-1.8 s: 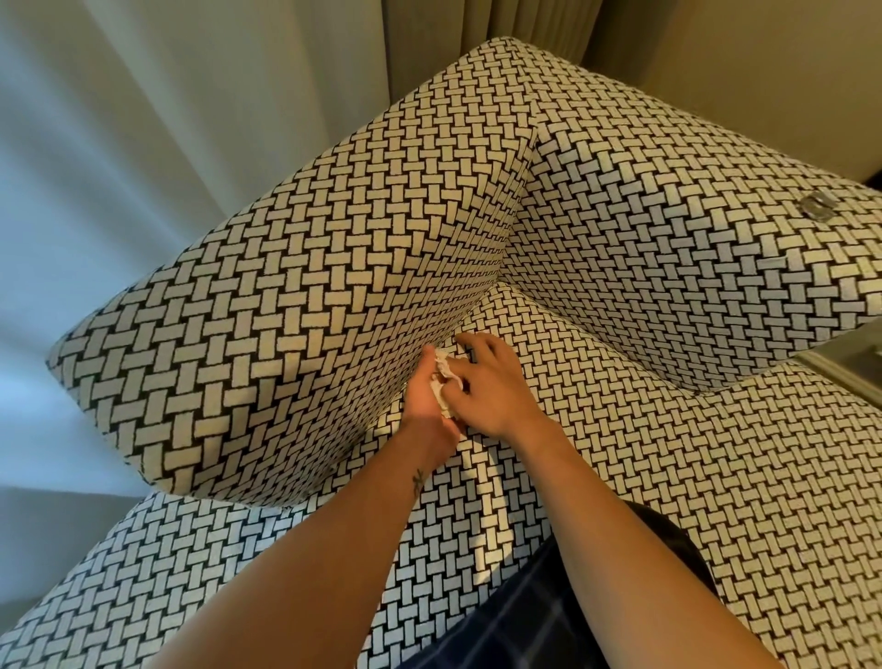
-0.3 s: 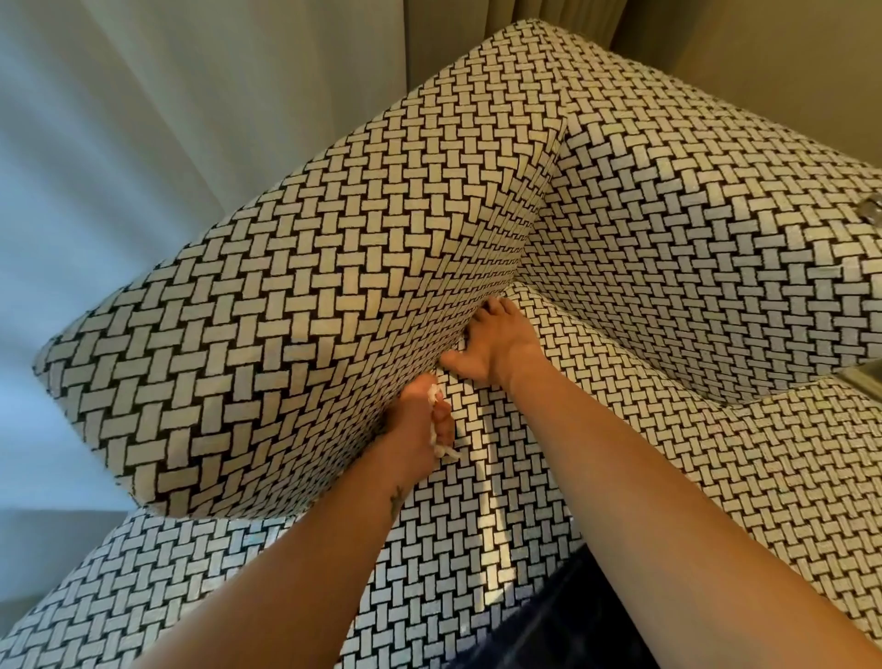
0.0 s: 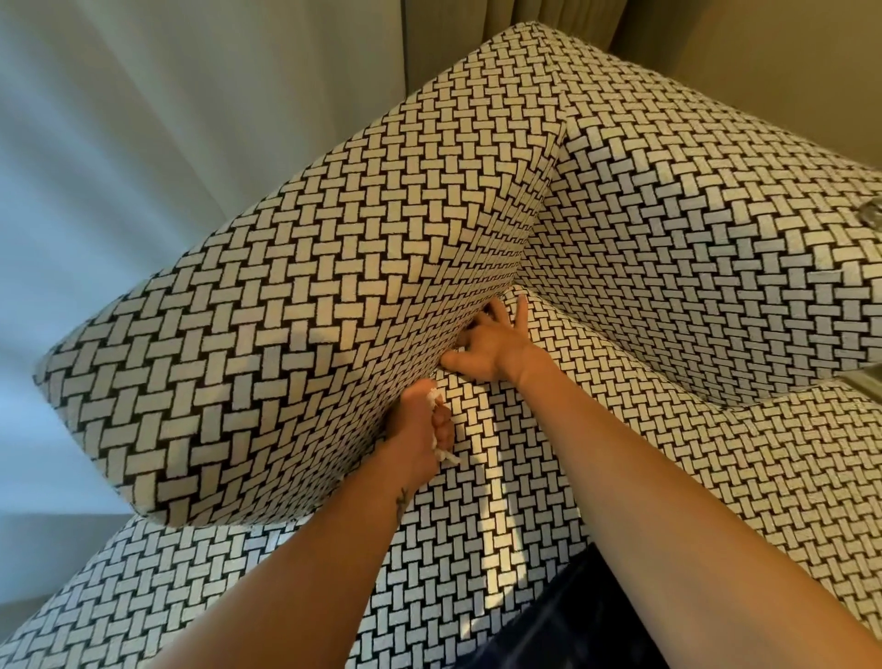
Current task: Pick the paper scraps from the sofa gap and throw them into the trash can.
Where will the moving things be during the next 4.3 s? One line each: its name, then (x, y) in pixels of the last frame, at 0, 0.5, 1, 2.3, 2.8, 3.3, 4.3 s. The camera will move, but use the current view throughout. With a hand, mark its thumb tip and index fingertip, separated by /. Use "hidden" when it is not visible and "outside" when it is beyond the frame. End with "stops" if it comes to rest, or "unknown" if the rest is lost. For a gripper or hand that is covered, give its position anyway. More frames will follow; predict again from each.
left hand: (435, 389)/(435, 404) (429, 390)/(436, 403) (426, 393)/(440, 406) (428, 390)/(444, 402) (429, 391)/(444, 405) (429, 388)/(447, 405) (427, 390)/(453, 404)
right hand: (438, 355)/(449, 339) (422, 372)/(451, 327) (428, 375)/(444, 343) (430, 370)/(434, 366) (436, 370)/(438, 371) (446, 375)/(442, 367) (470, 367)/(461, 354)

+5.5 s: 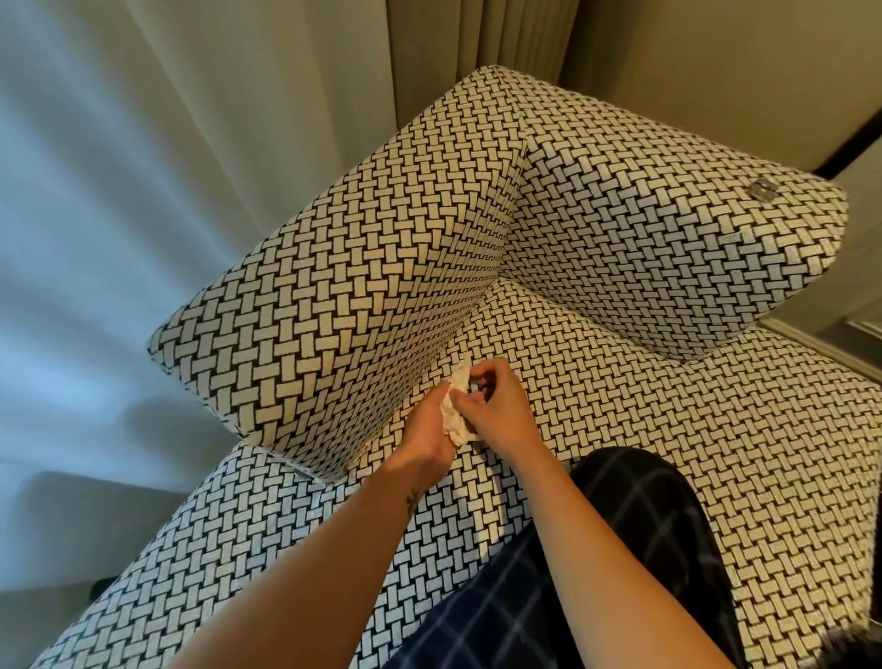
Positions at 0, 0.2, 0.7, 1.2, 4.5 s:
white paper scraps: (456, 410) (448, 406) (440, 407) (448, 397) outside
left hand: (447, 387)/(472, 390) (435, 387)/(449, 388) (424, 395)/(438, 392) (436, 388)/(447, 377) (474, 377)/(491, 369)
right hand: (453, 394)/(472, 375) (458, 386)/(462, 365) (466, 374)/(464, 367) (459, 388)/(461, 388) (561, 348)/(534, 344)

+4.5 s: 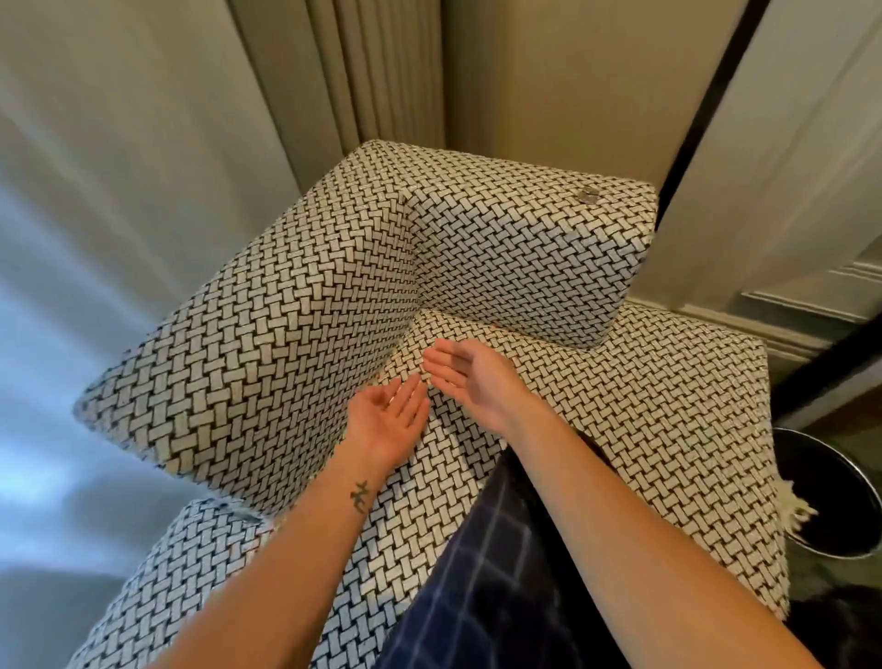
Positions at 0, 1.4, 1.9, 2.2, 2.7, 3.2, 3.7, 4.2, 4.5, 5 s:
silver coin: hidden hidden hidden hidden (341, 437) (368, 449) (378, 450) (368, 469) (372, 465) (374, 464)
left hand: (388, 391)/(405, 383) (344, 432)/(380, 428) (339, 431)/(371, 427) (338, 433)/(379, 427) (348, 425)/(383, 419) (340, 432)/(378, 428) (344, 429)/(393, 428) (334, 442)/(390, 448) (339, 433)/(397, 443) (341, 433)/(400, 443)
right hand: (451, 349)/(432, 351) (338, 421)/(362, 395) (344, 415)/(351, 409) (350, 414)/(348, 412) (353, 437)/(349, 428) (358, 411)/(368, 375) (347, 422)/(359, 385) (328, 430)/(351, 393) (331, 432)/(357, 391) (337, 424)/(347, 415)

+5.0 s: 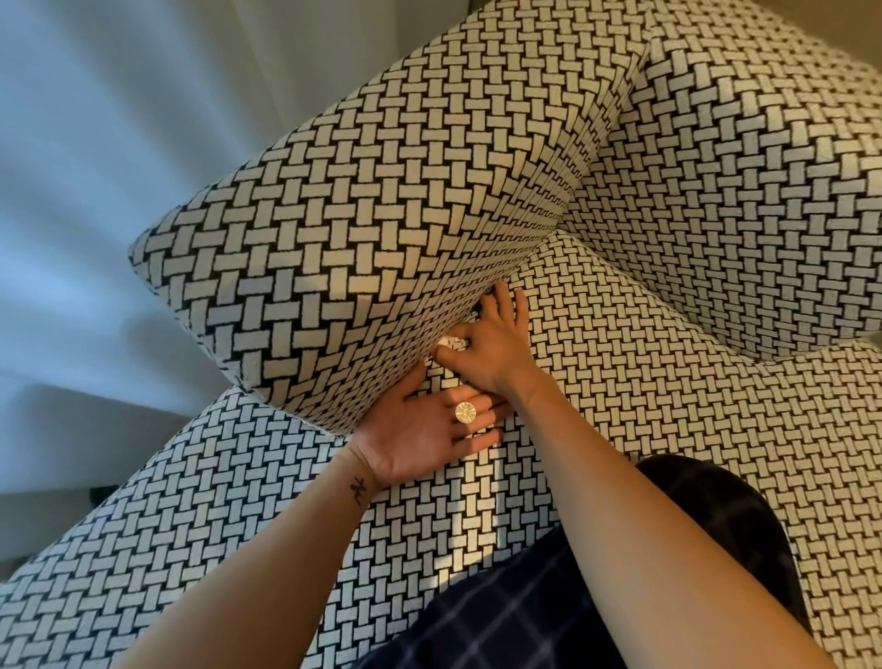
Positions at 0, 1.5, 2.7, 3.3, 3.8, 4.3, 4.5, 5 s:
white paper scraps: (452, 342) (485, 339) (448, 405) (428, 429) (436, 413) stops
silver coin: (466, 412) (466, 413) (462, 412) (437, 435) stops
left hand: (437, 363)/(502, 399) (437, 363)/(497, 396) (450, 383)/(482, 387) (446, 410)/(468, 416) (420, 386)/(469, 415) (422, 382)/(472, 413) (427, 390)/(472, 415) (436, 413)/(469, 419)
right hand: (431, 345)/(439, 334) (468, 338)/(464, 330) (448, 347)/(449, 337) (418, 369)/(429, 338) (401, 375)/(420, 331) (402, 369)/(422, 338) (405, 374)/(415, 362) (415, 360)/(416, 364)

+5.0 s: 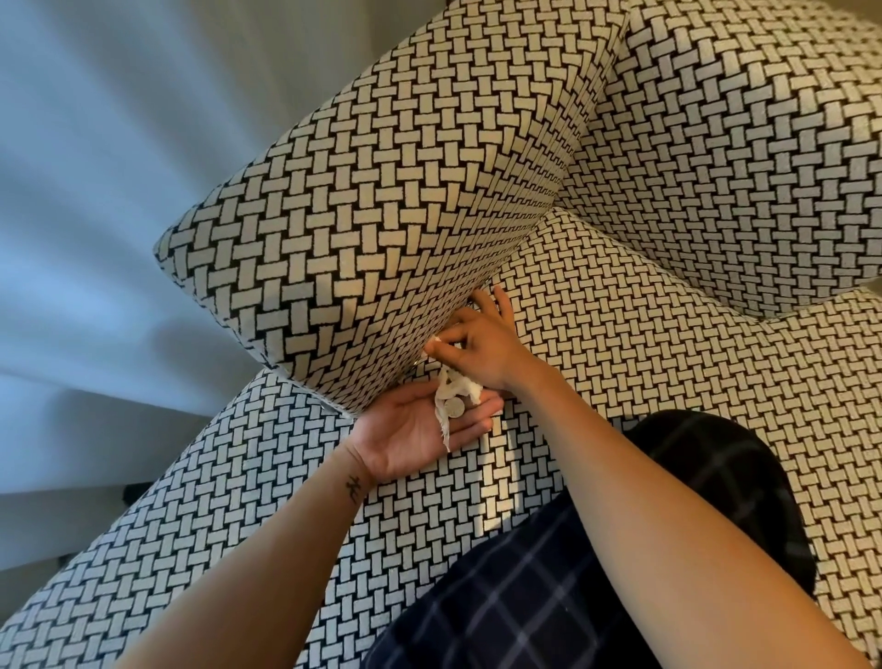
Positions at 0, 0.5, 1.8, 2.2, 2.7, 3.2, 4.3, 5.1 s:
white paper scraps: (453, 390) (453, 388) (440, 422) (441, 413) (440, 419) (438, 418) (449, 436) (718, 326)
silver coin: (453, 407) (453, 406) hidden hidden hidden hidden hidden (637, 334)
left hand: (448, 390)/(481, 394) (440, 380)/(476, 385) (461, 403)/(481, 394) (449, 399)/(482, 399) (462, 406)/(488, 395) (450, 406)/(480, 399) (463, 421)/(488, 401) (664, 334)/(686, 312)
right hand: (424, 341)/(426, 346) (464, 368)/(449, 364) (435, 367)/(443, 376) (469, 360)/(466, 363) (459, 388)/(454, 376) (490, 364)/(475, 350) (460, 426)/(454, 397) (706, 326)/(706, 309)

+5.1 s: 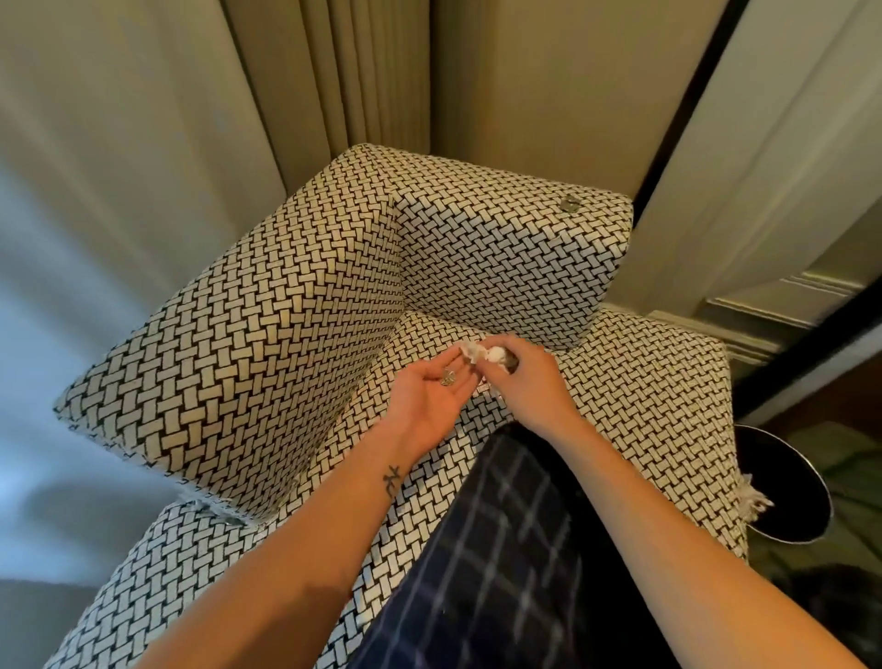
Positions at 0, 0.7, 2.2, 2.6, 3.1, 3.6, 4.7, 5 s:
white paper scraps: (484, 355) (580, 256) (575, 277) (575, 299) (584, 311) (616, 329) (837, 480) (795, 468)
silver coin: (448, 377) (516, 255) (557, 198) (557, 198) (557, 198) (557, 198) hidden hidden
left hand: (456, 370)/(472, 353) (540, 263)/(525, 244) (514, 357)/(510, 336) (524, 347)/(520, 338) (502, 343)/(515, 348) (566, 341)/(572, 341) (785, 447)/(791, 452) (782, 460)/(795, 473)
right hand: (476, 357)/(474, 346) (572, 261)/(569, 250) (568, 281)/(565, 272) (568, 302)/(566, 295) (578, 314)/(575, 307) (606, 326)/(604, 318) (817, 472)/(820, 470) (814, 477)/(796, 472)

